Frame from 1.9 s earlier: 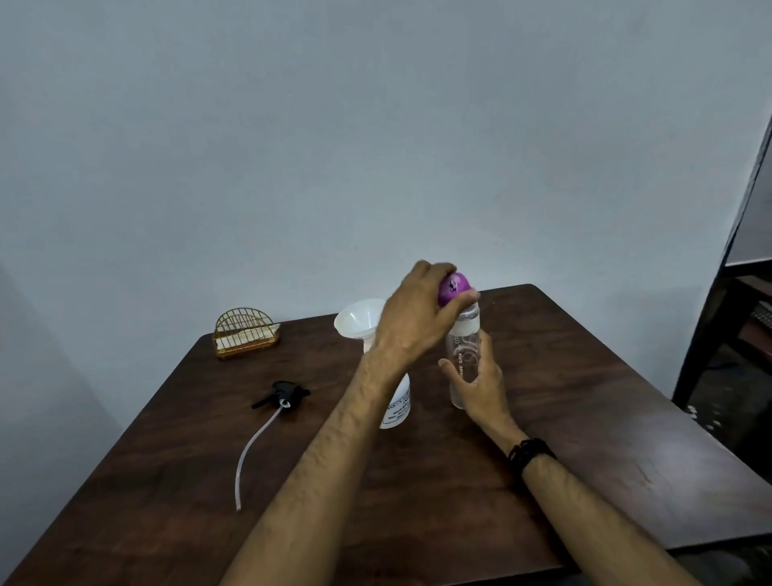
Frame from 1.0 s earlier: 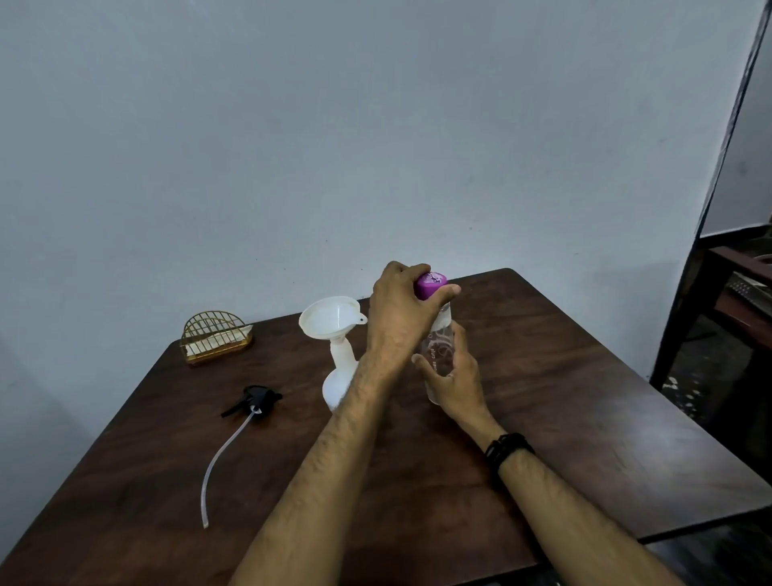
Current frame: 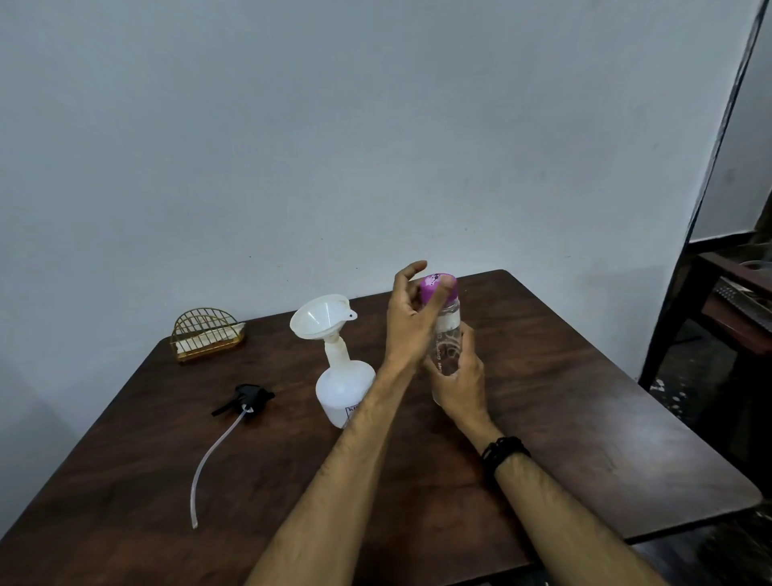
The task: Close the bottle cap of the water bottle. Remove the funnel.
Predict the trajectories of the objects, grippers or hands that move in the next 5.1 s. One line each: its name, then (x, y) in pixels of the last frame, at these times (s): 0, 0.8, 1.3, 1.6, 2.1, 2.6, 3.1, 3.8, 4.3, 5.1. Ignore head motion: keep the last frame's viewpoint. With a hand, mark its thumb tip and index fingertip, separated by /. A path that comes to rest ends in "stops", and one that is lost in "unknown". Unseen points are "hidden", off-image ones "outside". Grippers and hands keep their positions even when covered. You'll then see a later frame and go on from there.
white funnel: (322, 318) (322, 318) (322, 318) (322, 318) (322, 318) (322, 318) (314, 305) (373, 397) (411, 444) (362, 453)
black spray nozzle with tube: (247, 398) (247, 398) (247, 398) (247, 398) (247, 398) (247, 398) (247, 398) (247, 398) (249, 389) (252, 375)
left hand: (442, 278)/(425, 264) (409, 289)/(414, 287) (419, 290)/(421, 292) (455, 294)/(445, 287) (446, 317)/(418, 303) (341, 358)/(320, 364) (330, 321)/(328, 326) (388, 377)/(376, 372) (283, 376)/(251, 364) (259, 378)/(248, 379)
right hand: (416, 354)/(447, 321) (416, 355)/(446, 322) (417, 354)/(445, 321) (416, 355)/(445, 323) (420, 357)/(446, 320) (434, 344)/(479, 324) (388, 385)/(406, 355) (377, 392)/(372, 348) (419, 412)/(437, 375) (328, 386)/(350, 365)

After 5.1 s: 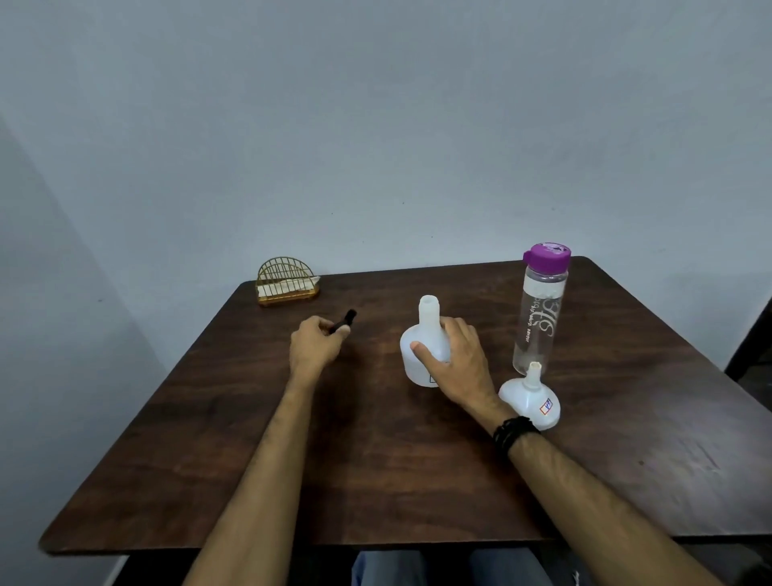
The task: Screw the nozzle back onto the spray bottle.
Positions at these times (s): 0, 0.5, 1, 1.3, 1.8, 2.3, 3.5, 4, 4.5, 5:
black spray nozzle with tube: (338, 324) (368, 173) (376, 137) (389, 146) (386, 183) (425, 271) (425, 280) (430, 283) (436, 286) (437, 291)
left hand: (346, 328)/(333, 328) (355, 205)/(367, 198) (366, 174)/(384, 162) (374, 182)/(390, 173) (383, 212)/(390, 209) (428, 299)/(428, 287) (434, 306)/(427, 296) (444, 307)/(426, 293) (438, 311)/(422, 302) (437, 311)/(428, 302)
right hand: (415, 344)/(436, 327) (421, 293)/(428, 274) (410, 270)/(409, 267) (419, 268)/(420, 266) (422, 296)/(420, 294) (416, 313)/(412, 316) (421, 321)/(418, 315) (418, 328)/(414, 321) stops

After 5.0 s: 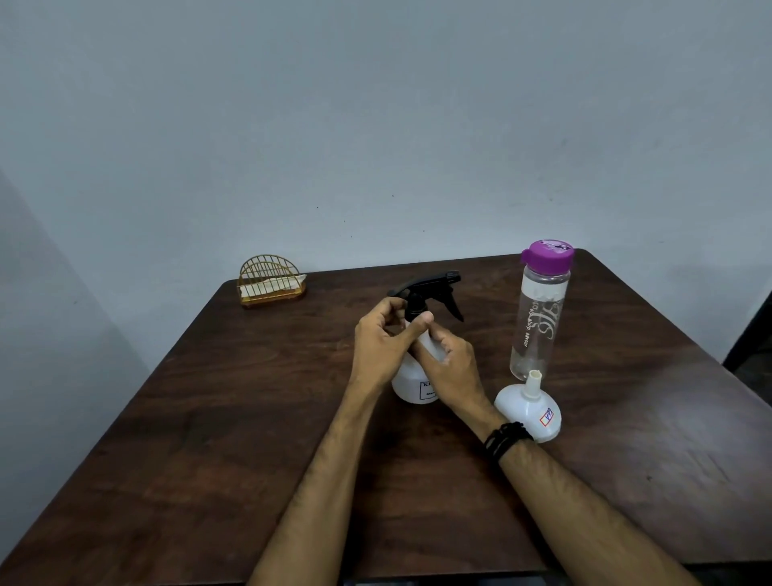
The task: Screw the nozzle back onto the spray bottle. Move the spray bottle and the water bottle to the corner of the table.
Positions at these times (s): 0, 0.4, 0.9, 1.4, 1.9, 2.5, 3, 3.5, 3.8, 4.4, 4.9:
purple bottle cap: (549, 256) (549, 256) (549, 256) (549, 256) (531, 239) (528, 193) (524, 187) stops
clear water bottle: (538, 319) (538, 319) (538, 319) (545, 321) (528, 292) (524, 239) stops
white funnel: (530, 410) (530, 410) (549, 420) (563, 428) (595, 344) (566, 271) (560, 264) (566, 268) stops
left hand: (427, 315)/(418, 306) (427, 312)/(422, 309) (425, 312)/(416, 307) (569, 353)/(528, 314) (551, 328)/(513, 309) (539, 278)/(511, 267) (540, 280)/(490, 262) (544, 331)/(508, 309) (532, 382)/(506, 346) (406, 394)/(383, 374) (456, 396)/(417, 351)
right hand: (409, 334)/(406, 323) (410, 334)/(407, 325) (478, 355)/(484, 337) (545, 383)/(557, 396) (577, 331)/(580, 321) (560, 265)/(566, 266) (563, 248)/(573, 253) (548, 281)/(565, 269) (508, 316)/(512, 303) (403, 350)/(412, 330) (385, 342)/(435, 279)

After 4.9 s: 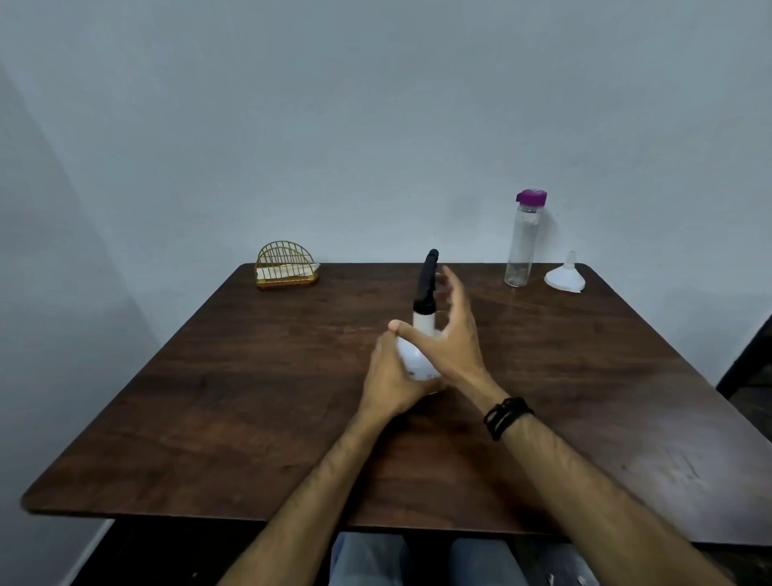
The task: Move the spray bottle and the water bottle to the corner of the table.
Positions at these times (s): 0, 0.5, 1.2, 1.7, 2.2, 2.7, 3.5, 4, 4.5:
black spray nozzle with tube: (427, 280) (434, 279) (449, 337) (448, 335) (444, 329) (443, 323) (446, 297) (466, 291) (469, 285)
white spray bottle: (419, 354) (448, 358) (520, 401) (516, 408) (508, 401) (504, 400) (457, 383) (471, 379) (472, 373)
left hand: (453, 378)/(420, 335) (484, 379)/(431, 346) (555, 393)/(526, 419) (554, 399)/(520, 422) (533, 397)/(496, 403) (529, 403)/(498, 406) (492, 397)/(439, 356) (482, 409)/(440, 364) (512, 399)/(449, 359)
right hand: (392, 321)/(443, 270) (409, 303)/(410, 289) (431, 353)/(438, 363) (429, 350)/(437, 363) (425, 359)/(433, 360) (427, 352)/(431, 358) (439, 299)/(428, 292) (457, 292)/(447, 288) (458, 284)/(454, 282)

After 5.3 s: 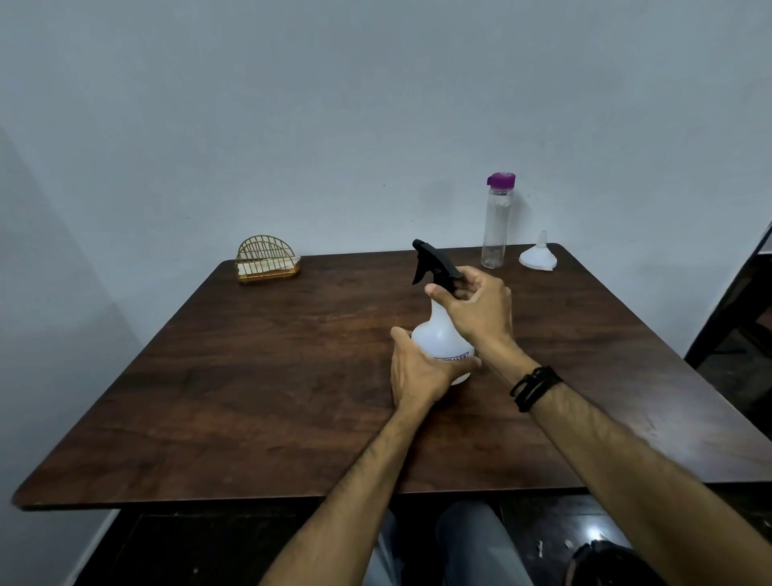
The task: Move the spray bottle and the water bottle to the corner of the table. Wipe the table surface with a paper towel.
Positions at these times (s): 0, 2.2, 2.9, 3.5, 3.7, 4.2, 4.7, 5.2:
black spray nozzle with tube: (435, 265) (445, 246) (436, 207) (439, 200) stops
white spray bottle: (443, 346) (452, 310) (443, 258) stops
left hand: (485, 361)/(419, 338) (472, 330)/(428, 291) (463, 266)/(421, 248) (446, 267)/(405, 252) (388, 281)/(365, 272) (297, 297)/(272, 289) stops
right hand: (427, 285)/(440, 275) (436, 267)/(446, 272) (454, 303)/(466, 284) (451, 304)/(463, 285) (443, 303)/(455, 287) (334, 271)/(340, 261) (296, 255)/(287, 252) (295, 258)/(293, 256)

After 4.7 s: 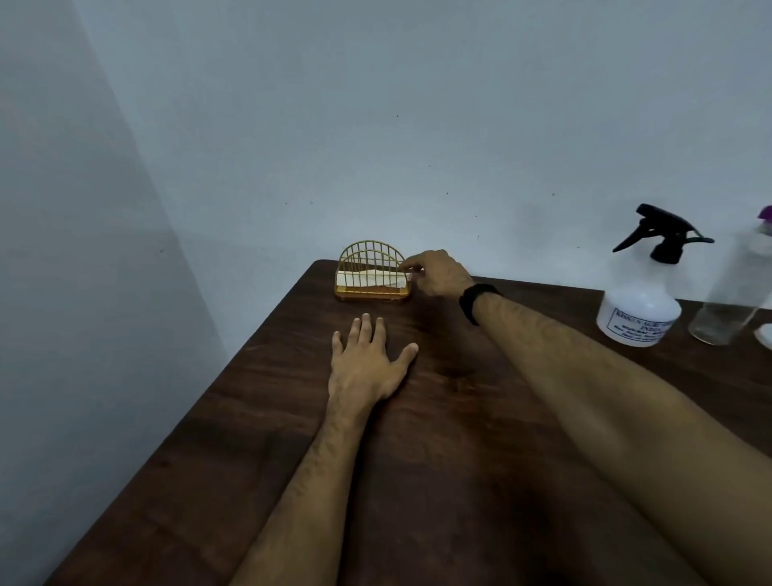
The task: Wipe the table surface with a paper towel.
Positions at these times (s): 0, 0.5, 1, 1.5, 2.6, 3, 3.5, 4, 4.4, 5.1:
white paper towel: (373, 279) (372, 278) (419, 244) (533, 371) (606, 460) (548, 456) (531, 383) (546, 463) (514, 493) (490, 524)
left hand: (413, 342)/(378, 315) (414, 341)/(379, 313) (417, 340)/(381, 314) (452, 339)/(447, 342) (498, 407)/(475, 384) (462, 400)/(440, 366) (454, 400)/(441, 366) (456, 399)/(441, 364) (454, 399)/(439, 364) (444, 399)/(441, 365)
right hand: (413, 273)/(401, 266) (410, 277)/(406, 272) (456, 227)/(455, 228) (546, 314)/(540, 308) (619, 402)/(619, 375) (532, 515)/(518, 442) (518, 421)/(510, 377) (547, 449)/(532, 433) (514, 515)/(512, 527) (507, 536)/(482, 530)

